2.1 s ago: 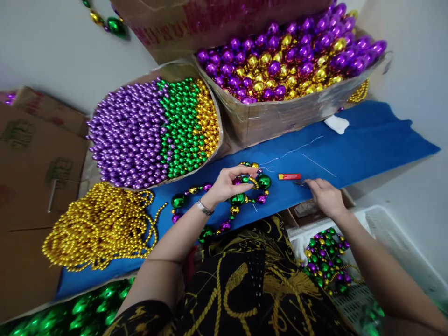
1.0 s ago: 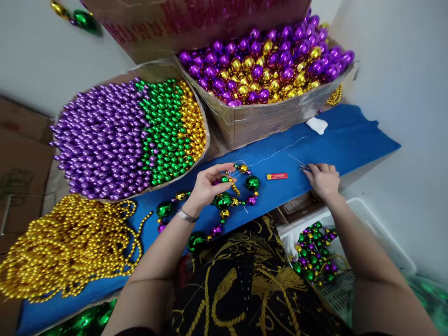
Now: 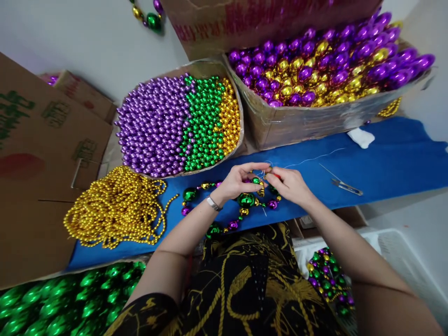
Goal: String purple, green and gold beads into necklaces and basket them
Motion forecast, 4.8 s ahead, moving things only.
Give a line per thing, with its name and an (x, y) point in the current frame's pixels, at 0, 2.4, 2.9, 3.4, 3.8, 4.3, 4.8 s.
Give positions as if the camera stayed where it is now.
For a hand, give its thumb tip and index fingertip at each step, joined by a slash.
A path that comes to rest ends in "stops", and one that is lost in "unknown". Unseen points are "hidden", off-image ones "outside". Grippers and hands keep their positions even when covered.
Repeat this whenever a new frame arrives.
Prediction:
purple, green and gold bead necklace: (242, 202) hidden (406, 300) (327, 270) stops
red lighter: (275, 175) (312, 190) stops
long white thread: (311, 159) (311, 159) (311, 159) (311, 159) (279, 171) (281, 166) (281, 166)
long heaped gold bead strand: (115, 207) (115, 207) (115, 207) (115, 207) (115, 207) (115, 207) (97, 214)
white thread scrap: hidden hidden hidden hidden (303, 243) (329, 199) (326, 202)

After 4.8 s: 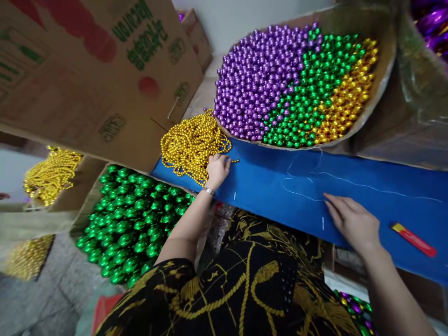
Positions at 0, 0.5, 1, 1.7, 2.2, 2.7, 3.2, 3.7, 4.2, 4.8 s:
long white thread: (350, 183) (350, 183) (332, 177) (320, 175) (322, 175) (326, 177) (324, 175) (321, 175) (322, 175) (325, 175)
long heaped gold bead strand: (195, 147) (191, 149) (209, 153) (205, 153) (209, 154) (207, 153) (203, 152) (201, 153) (205, 151) (207, 152)
left hand: (232, 159)/(231, 158) (249, 154)/(250, 155) (288, 204)/(281, 204) (306, 223)/(303, 220) (308, 216)/(312, 207) (304, 189)/(301, 191) (316, 201)/(310, 201) (309, 201)/(307, 204) (311, 201)/(305, 203) (318, 200)/(311, 204)
right hand: (328, 205)/(324, 195) (325, 208)/(322, 197) (327, 201)/(323, 195) (297, 213)/(296, 215) (312, 209)/(310, 210) (338, 203)/(332, 206) (308, 206)/(304, 201) (317, 208)/(315, 206) (314, 205)/(311, 198) (321, 198)/(316, 201)

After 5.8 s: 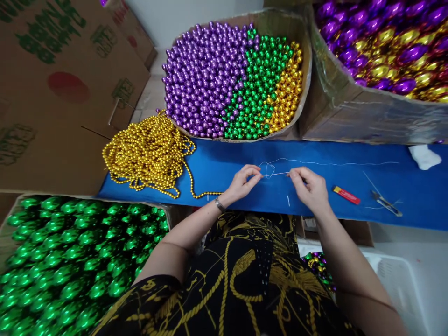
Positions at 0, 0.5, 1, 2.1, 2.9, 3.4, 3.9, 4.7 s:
long heaped gold bead strand: (148, 154) (149, 152) (149, 152) (153, 151) (149, 152) (158, 150) (149, 152) (131, 151)
short gold bead strand: hidden hidden hidden (248, 197) (247, 198) (249, 197) (255, 182) (307, 170)
left hand: (260, 176)/(261, 177) (261, 186)/(259, 190) (257, 187)/(255, 190) (209, 196)/(211, 195) (207, 195)/(210, 195) (207, 196)/(209, 197) (208, 182)/(209, 182) (192, 160)/(191, 166)
right hand: (293, 172)/(289, 176) (318, 161)/(313, 161) (269, 189)/(264, 186) (292, 201)/(293, 206) (289, 200)/(293, 205) (291, 200)/(292, 205) (301, 185)/(302, 186) (253, 164)/(253, 167)

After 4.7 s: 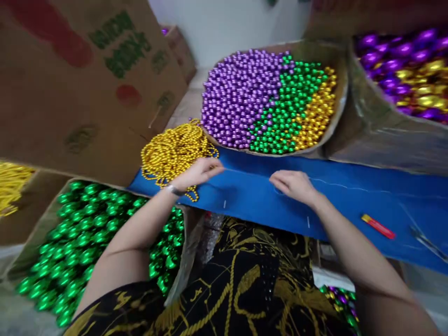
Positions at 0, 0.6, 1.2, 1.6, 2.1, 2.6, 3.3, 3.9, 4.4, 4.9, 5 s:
metal thread snips: (428, 245) (435, 246) (440, 248) outside (335, 206) (280, 180) (290, 217) (298, 230) (317, 212) (402, 288) (440, 310)
long white thread: (311, 179) (323, 181) (334, 183) (332, 183) (336, 183) (332, 184) (327, 202) (323, 204) (327, 197) stops
long heaped gold bead strand: (178, 155) (176, 151) (187, 158) (186, 157) (182, 156) stops
short gold bead strand: (336, 195) (380, 192) (378, 197) stops
white thread scrap: hidden hidden hidden hidden hidden hidden hidden hidden (289, 220) (385, 270) (405, 289)
left hand: (223, 169)/(219, 173) (211, 170)/(209, 169) (221, 177)/(219, 177) (220, 177)/(218, 177) (219, 177)/(217, 180) (215, 172)/(214, 174) (309, 197)/(305, 199) (302, 210)/(300, 196) (306, 211)/(295, 206) (385, 283)/(382, 268) (389, 295)/(392, 282)
right hand: (279, 180)/(277, 183) (391, 208)/(391, 202) (442, 254)/(445, 246) outside (343, 217)/(337, 206) (281, 185)/(281, 181) (294, 215)/(291, 214) (290, 234)/(287, 216) (314, 216)/(311, 208) (384, 279)/(378, 277) (417, 296)/(410, 296)

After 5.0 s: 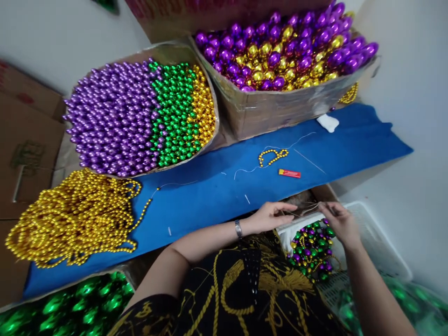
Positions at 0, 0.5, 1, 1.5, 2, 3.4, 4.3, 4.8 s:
metal thread snips: (326, 207) (359, 184) (336, 165) (338, 170) stops
long beading needle: (309, 161) (309, 161) (309, 160) (224, 194) (206, 188) (212, 194) (217, 192) (215, 118)
long white thread: (249, 171) (249, 171) (249, 171) (249, 171) (249, 171) (243, 178) (242, 179) (276, 87)
short gold bead strand: (273, 156) (273, 156) (273, 156) (273, 156) (273, 156) (273, 156) (273, 156) (247, 149)
left hand: (295, 221)/(298, 209) (258, 202)/(261, 194) (264, 209)/(267, 205) (239, 194)/(244, 190) (211, 191)/(213, 189) (221, 194)/(224, 192) (221, 196)/(227, 195) (277, 64)/(272, 84)
right hand: (317, 206)/(318, 207) (346, 182)/(357, 174) (321, 170)/(323, 172) (248, 184)/(245, 187) (256, 188)/(257, 190) (222, 192)/(218, 194) (223, 192)/(221, 193) (309, 98)/(309, 104)

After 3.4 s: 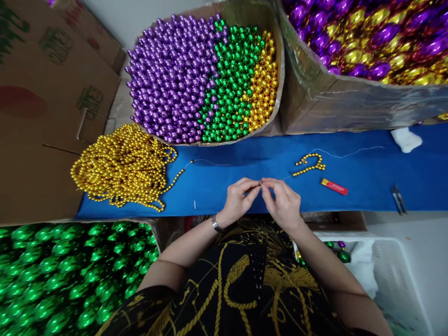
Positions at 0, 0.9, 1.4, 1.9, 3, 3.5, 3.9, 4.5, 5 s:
long beading needle: (253, 186) (257, 185) (306, 102) hidden (264, 164) (257, 154) (258, 160) (295, 151) (334, 151)
long white thread: (287, 177) (284, 178) (394, 76) outside (303, 169) (311, 173) (309, 172) (312, 166) (303, 180)
short gold bead strand: (311, 163) (311, 163) (294, 146) (351, 158) (345, 163) stops
small green bead: hidden hidden hidden hidden hidden (230, 124) (239, 133) (298, 165) (332, 168)
right hand: (264, 187)/(260, 187) (265, 186)/(262, 186) (443, 102)/(433, 110) outside (281, 179)/(277, 174) (271, 176)/(268, 173) (275, 180)/(270, 177) (302, 172)/(297, 172) (335, 177)/(329, 177)

